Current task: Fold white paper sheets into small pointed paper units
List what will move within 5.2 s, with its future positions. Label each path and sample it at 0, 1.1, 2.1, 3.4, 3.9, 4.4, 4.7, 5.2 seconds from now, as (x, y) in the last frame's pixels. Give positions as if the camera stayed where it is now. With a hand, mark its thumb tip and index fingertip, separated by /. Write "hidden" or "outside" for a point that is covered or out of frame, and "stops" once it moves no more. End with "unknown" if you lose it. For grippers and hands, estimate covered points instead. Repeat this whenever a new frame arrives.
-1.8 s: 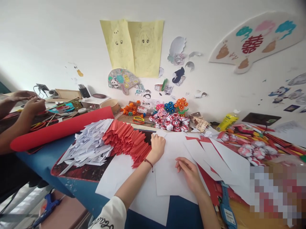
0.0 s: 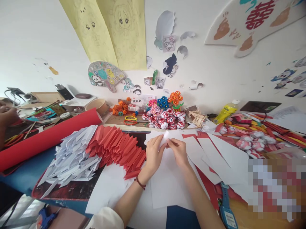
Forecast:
small white paper sheet: (165, 138) (164, 141) (164, 150) (167, 149) (172, 143) (165, 145) (167, 148) (180, 140)
left hand: (165, 143)/(164, 136) (164, 142)/(166, 141) (162, 141)/(162, 143) (166, 144)/(165, 152) (169, 147)/(166, 156) (164, 141)/(167, 146) (165, 143)/(167, 149) (164, 150)/(166, 154)
right hand: (167, 139)/(166, 146) (165, 140)/(167, 141) (165, 144)/(166, 146) (169, 139)/(171, 142) (176, 136)/(177, 139) (167, 138)/(170, 143) (166, 140)/(167, 143) (184, 134)/(185, 137)

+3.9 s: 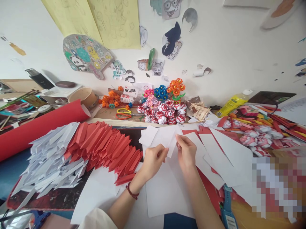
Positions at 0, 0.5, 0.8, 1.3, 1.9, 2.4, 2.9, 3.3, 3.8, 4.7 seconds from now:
small white paper sheet: (172, 146) (164, 149) (165, 152) (181, 140) (161, 145) (169, 162) (158, 152) (157, 147) (159, 143) (163, 154)
left hand: (167, 149)/(164, 159) (162, 143)/(165, 148) (164, 145)/(165, 151) (162, 152)/(164, 157) (154, 140)/(155, 145) (162, 145)/(162, 151) (145, 140)/(146, 143) (151, 140)/(151, 145) (159, 142)/(157, 138) (156, 144)/(159, 142)
right hand: (177, 135)/(178, 139) (166, 139)/(169, 144) (164, 141)/(165, 144) (186, 134)/(187, 136) (169, 143)/(170, 146) (164, 149)/(168, 154) (169, 157)/(171, 161) (158, 152)/(158, 141) (161, 147)/(160, 137) (160, 145)/(161, 148)

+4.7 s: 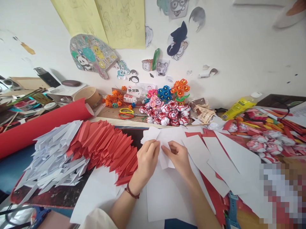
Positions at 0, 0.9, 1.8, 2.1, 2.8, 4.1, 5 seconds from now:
small white paper sheet: (165, 156) (169, 156) (169, 157) (170, 157) (170, 159) stops
left hand: (158, 146)/(161, 144) (162, 145)/(161, 146) (163, 146)/(163, 148) (163, 147)/(162, 150) (162, 145)/(162, 148) (163, 147)/(163, 148) (162, 147)/(160, 153)
right hand: (163, 147)/(163, 149) (165, 149)/(162, 148) (165, 150)/(163, 152) (165, 151)/(163, 152) (165, 151)/(163, 152) (166, 150)/(163, 152) (166, 151)/(170, 156)

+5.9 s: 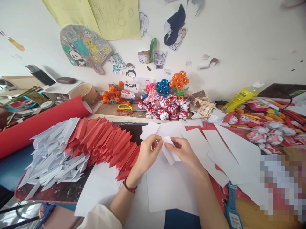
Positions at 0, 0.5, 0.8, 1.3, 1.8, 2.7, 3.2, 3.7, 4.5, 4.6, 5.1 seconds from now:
small white paper sheet: (170, 150) (169, 156) (170, 156) (169, 158) (171, 156) (170, 155) (171, 156) (172, 153) (170, 151) (170, 151) (170, 155)

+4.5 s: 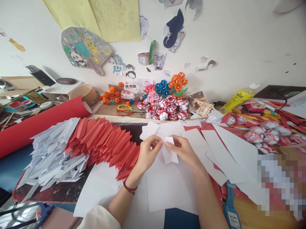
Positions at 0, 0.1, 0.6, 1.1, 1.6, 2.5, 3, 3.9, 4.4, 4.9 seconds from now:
small white paper sheet: (169, 150) (170, 150) (169, 155) (169, 156) (170, 152) (169, 130) (170, 131) (163, 131) (163, 131) (165, 130)
left hand: (162, 142)/(162, 144) (162, 142)/(162, 144) (162, 142)/(162, 144) (161, 143)/(161, 145) (162, 141)/(162, 143) (164, 142)/(162, 145) (159, 144)/(166, 141) (163, 141)/(158, 136) (162, 141)/(156, 133) (162, 141)/(162, 143)
right hand: (167, 142)/(165, 142) (167, 143)/(164, 142) (164, 145)/(167, 149) (163, 146)/(171, 152) (165, 147)/(164, 146) (169, 139)/(166, 136) (170, 139)/(175, 146) (166, 142)/(166, 145) (163, 145)/(162, 145) (164, 143)/(162, 143)

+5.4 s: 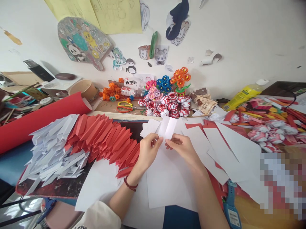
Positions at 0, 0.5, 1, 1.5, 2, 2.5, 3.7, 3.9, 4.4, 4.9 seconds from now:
small white paper sheet: (167, 128) (168, 129) (168, 130) (169, 130) (170, 130) (171, 130) (169, 134) (172, 139) (166, 147) (168, 143)
left hand: (162, 138)/(160, 143) (162, 139)/(160, 145) (163, 140)/(160, 146) (162, 139)/(162, 146) (165, 140)/(165, 148) (166, 141)/(164, 147) (162, 139)/(163, 144) (164, 140)/(165, 144) (160, 140)/(163, 137) (162, 137)/(162, 137)
right hand: (166, 140)/(165, 141) (165, 140)/(164, 138) (166, 140)/(166, 141) (167, 141)/(166, 142) (168, 140)/(168, 142) (168, 138)/(168, 139) (171, 136)/(169, 139) (171, 136)/(170, 137) (162, 141)/(172, 149) (166, 141)/(166, 145)

